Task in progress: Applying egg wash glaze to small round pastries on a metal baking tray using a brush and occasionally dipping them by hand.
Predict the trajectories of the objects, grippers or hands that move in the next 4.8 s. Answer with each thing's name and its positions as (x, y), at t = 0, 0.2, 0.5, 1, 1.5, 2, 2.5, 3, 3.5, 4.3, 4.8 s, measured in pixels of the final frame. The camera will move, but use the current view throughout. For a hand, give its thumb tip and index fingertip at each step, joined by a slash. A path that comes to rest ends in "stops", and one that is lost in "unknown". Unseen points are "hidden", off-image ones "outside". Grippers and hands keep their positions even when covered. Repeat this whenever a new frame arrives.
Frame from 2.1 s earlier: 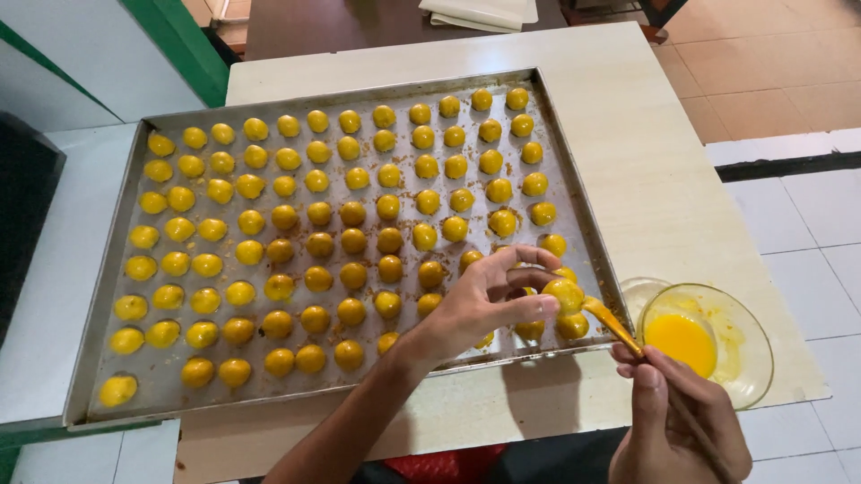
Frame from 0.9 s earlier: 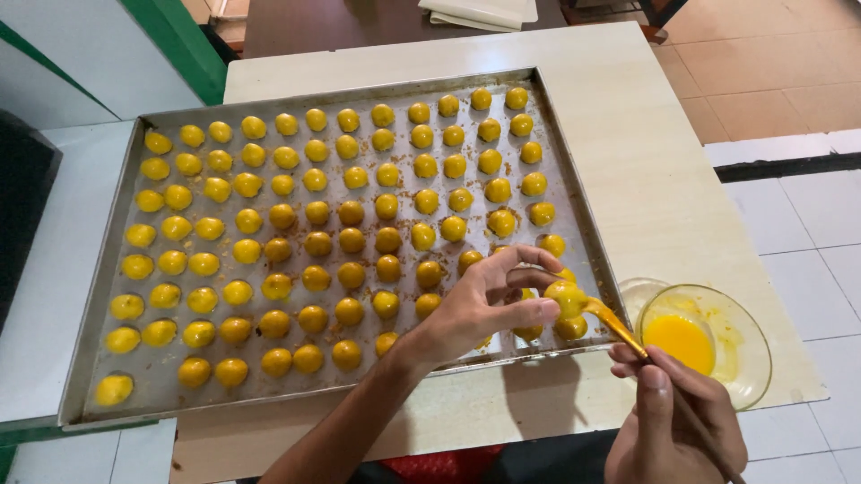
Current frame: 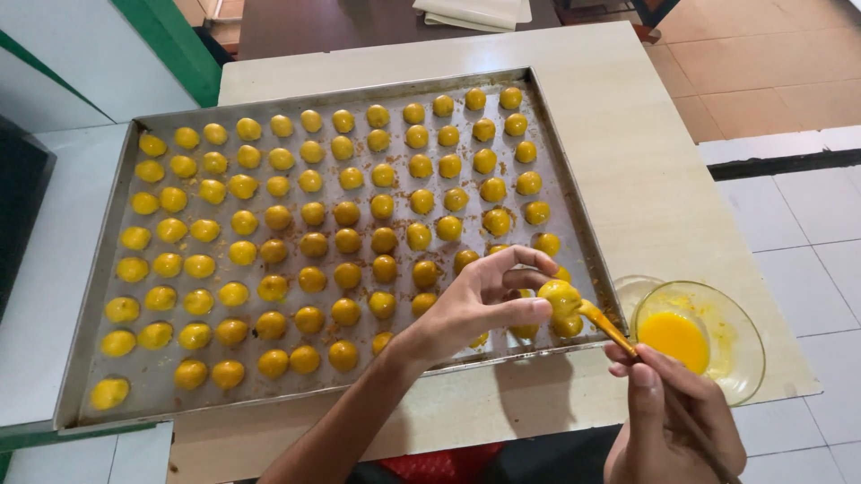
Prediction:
wooden-handled pastry brush: (648, 371) (647, 371) (619, 393) (649, 378) (630, 395) (562, 350) (558, 315) (540, 307) (355, 371) (327, 397) (650, 412)
small round yellow pastry: (558, 298) (559, 302) (553, 292) (561, 305) (561, 303) (358, 351) (125, 389) (146, 378) stops
left hand: (543, 309)/(555, 275) (545, 314)/(555, 278) (540, 304)/(550, 270) (547, 315)/(554, 278) (544, 321)/(551, 272) (352, 379)/(344, 328) (133, 402)/(95, 364) (148, 390)/(122, 355) (148, 385)/(123, 359) (156, 428)/(134, 413) (363, 411)/(354, 395)
right hand: (645, 357)/(646, 352) (644, 357)/(644, 353) (608, 369)/(606, 357) (649, 366)/(649, 357) (628, 377)/(628, 366) (576, 365)/(564, 341) (553, 281)/(538, 294) (544, 276)/(531, 297) (363, 379)/(349, 362) (307, 394)/(305, 379) (627, 388)/(630, 378)

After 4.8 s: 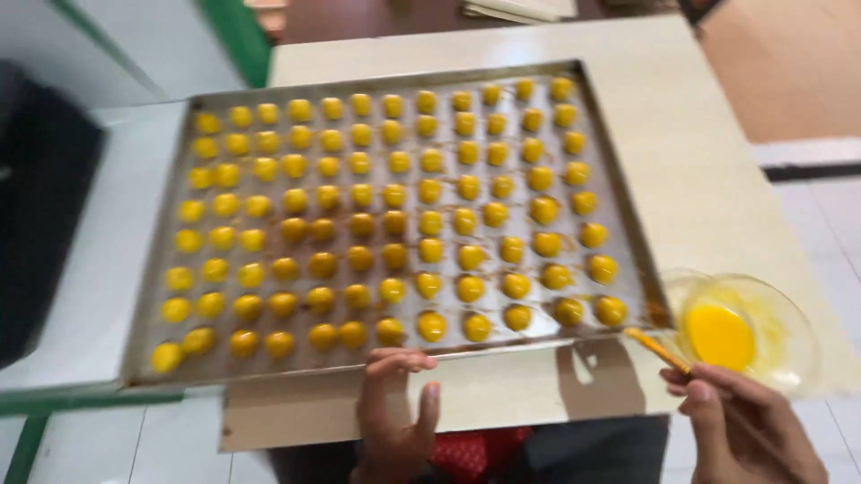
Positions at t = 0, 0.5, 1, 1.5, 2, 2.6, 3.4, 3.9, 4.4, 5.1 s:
wooden-handled pastry brush: (720, 397) outside (859, 438) (838, 467) (836, 456) (818, 455) (561, 371) (420, 325) (298, 342) (234, 350)
left hand: (428, 381)/(419, 366) (457, 386)/(436, 369) (462, 385)/(440, 367) (471, 385)/(455, 368) (483, 389)/(470, 376) (469, 389)/(467, 376) (243, 410)/(260, 390) (126, 445)/(146, 417) (101, 411)/(105, 395) (119, 409)/(114, 389)
right hand: (696, 373)/(697, 364) (798, 383)/(796, 378) (793, 388)/(797, 372) (770, 398)/(785, 396) (790, 393)/(785, 413) (794, 414)/(792, 410) unknown

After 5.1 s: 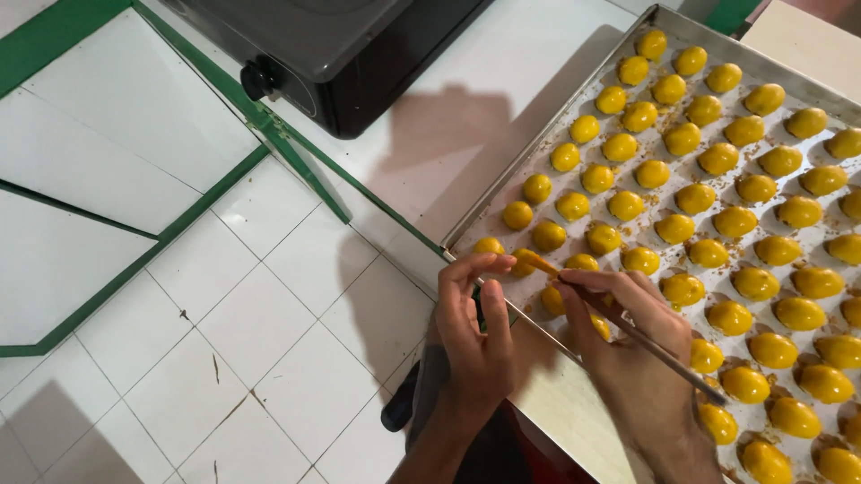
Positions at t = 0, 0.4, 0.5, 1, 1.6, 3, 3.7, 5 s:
wooden-handled pastry brush: (613, 317) (632, 325) (616, 329) (605, 346) (608, 357) outside outside outside
left hand: (489, 283)/(493, 261) (491, 293)/(495, 268) (491, 294)/(494, 269) (489, 293)/(492, 270) (491, 294)/(494, 271) (559, 338)/(568, 328) outside outside
right hand: (565, 294)/(561, 280) (574, 298)/(572, 284) (562, 299)/(557, 286) (556, 305)/(553, 295) (553, 313)/(553, 312) (718, 447)/(710, 438) outside outside

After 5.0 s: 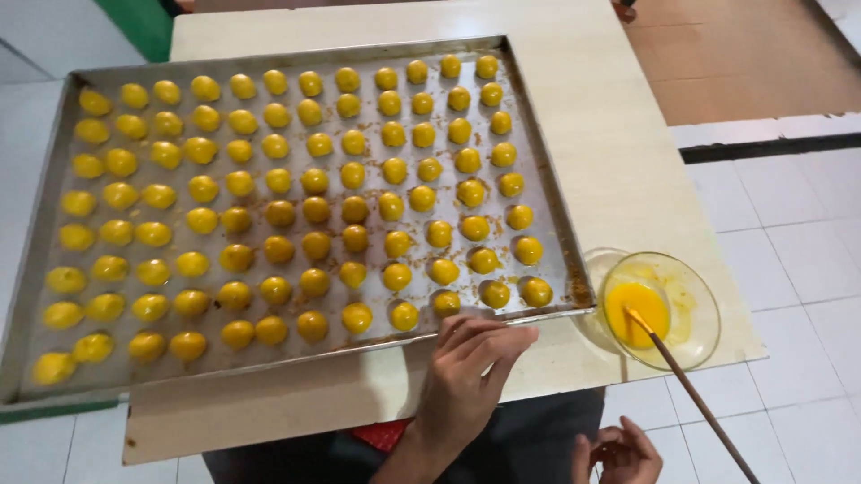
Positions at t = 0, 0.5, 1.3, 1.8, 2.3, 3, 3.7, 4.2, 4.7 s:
small round yellow pastry: (67, 280) (67, 280) (67, 280) (67, 280) (67, 280) (84, 266) (145, 296) (331, 314) (471, 306)
left hand: (528, 344)/(529, 338) (491, 297)/(496, 286) (390, 336)/(380, 325) (102, 344)/(95, 325) (21, 335)/outside (95, 269)/(57, 268) (164, 313)/(130, 289) (341, 334)/(314, 305) (479, 322)/(464, 291)

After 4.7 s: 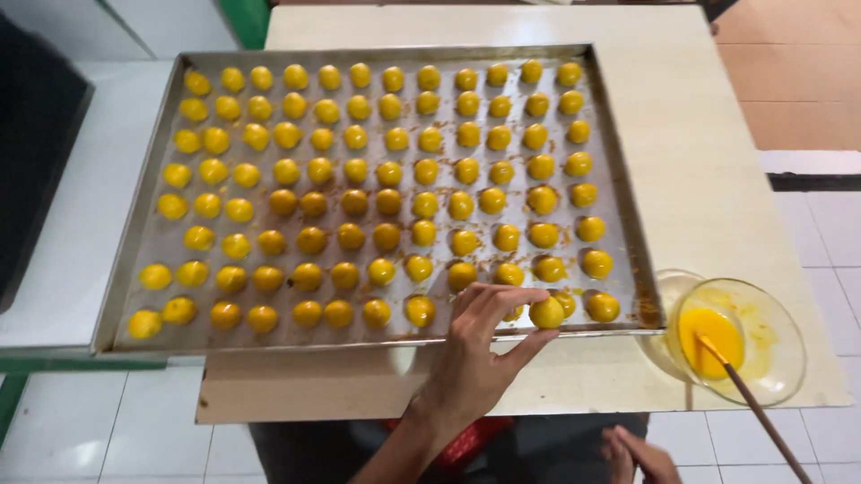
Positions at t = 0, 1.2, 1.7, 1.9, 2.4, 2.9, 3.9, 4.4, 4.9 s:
wooden-handled pastry brush: (753, 403) (753, 403) (753, 403) (753, 403) (753, 403) outside outside outside outside
small round yellow pastry: (546, 312) (599, 315) (611, 299) (607, 290) (661, 308) (726, 301) (718, 299) (682, 292) (694, 305)
left hand: (554, 329)/(543, 297) (604, 335)/(597, 301) (613, 316)/(607, 287) (610, 310)/(602, 276) (654, 325)/(663, 293) (726, 319)/(731, 290) (718, 313)/(717, 293) (688, 307)/(685, 288) (685, 324)/(705, 295)

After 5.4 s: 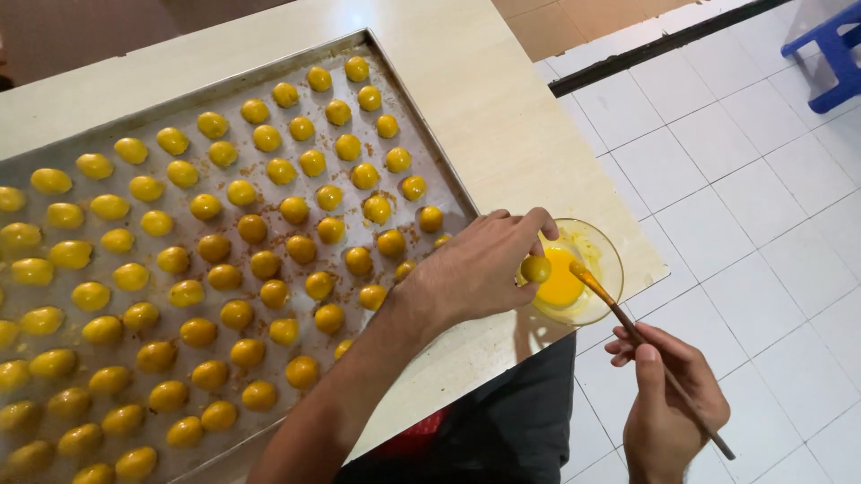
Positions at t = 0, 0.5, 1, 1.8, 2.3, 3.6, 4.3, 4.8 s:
wooden-handled pastry brush: (646, 351) (632, 352) (637, 359) (617, 366) (635, 358) (628, 348) (648, 349) (652, 346)
small round yellow pastry: (535, 269) (539, 269) (549, 267) (536, 269) (535, 265) (537, 254) (557, 259) (553, 264)
left hand: (528, 287)/(549, 242) (531, 286)/(559, 232) (541, 288)/(572, 228) (515, 275)/(552, 222) (523, 282)/(553, 213) (538, 282)/(552, 204) (558, 286)/(561, 245) (550, 287)/(553, 253)
right hand: (647, 342)/(641, 327) (633, 344)/(627, 330) (633, 345)/(623, 331) (598, 345)/(595, 329) (627, 343)/(623, 329) (634, 348)/(619, 330) (654, 351)/(634, 329) (663, 355)/(647, 332)

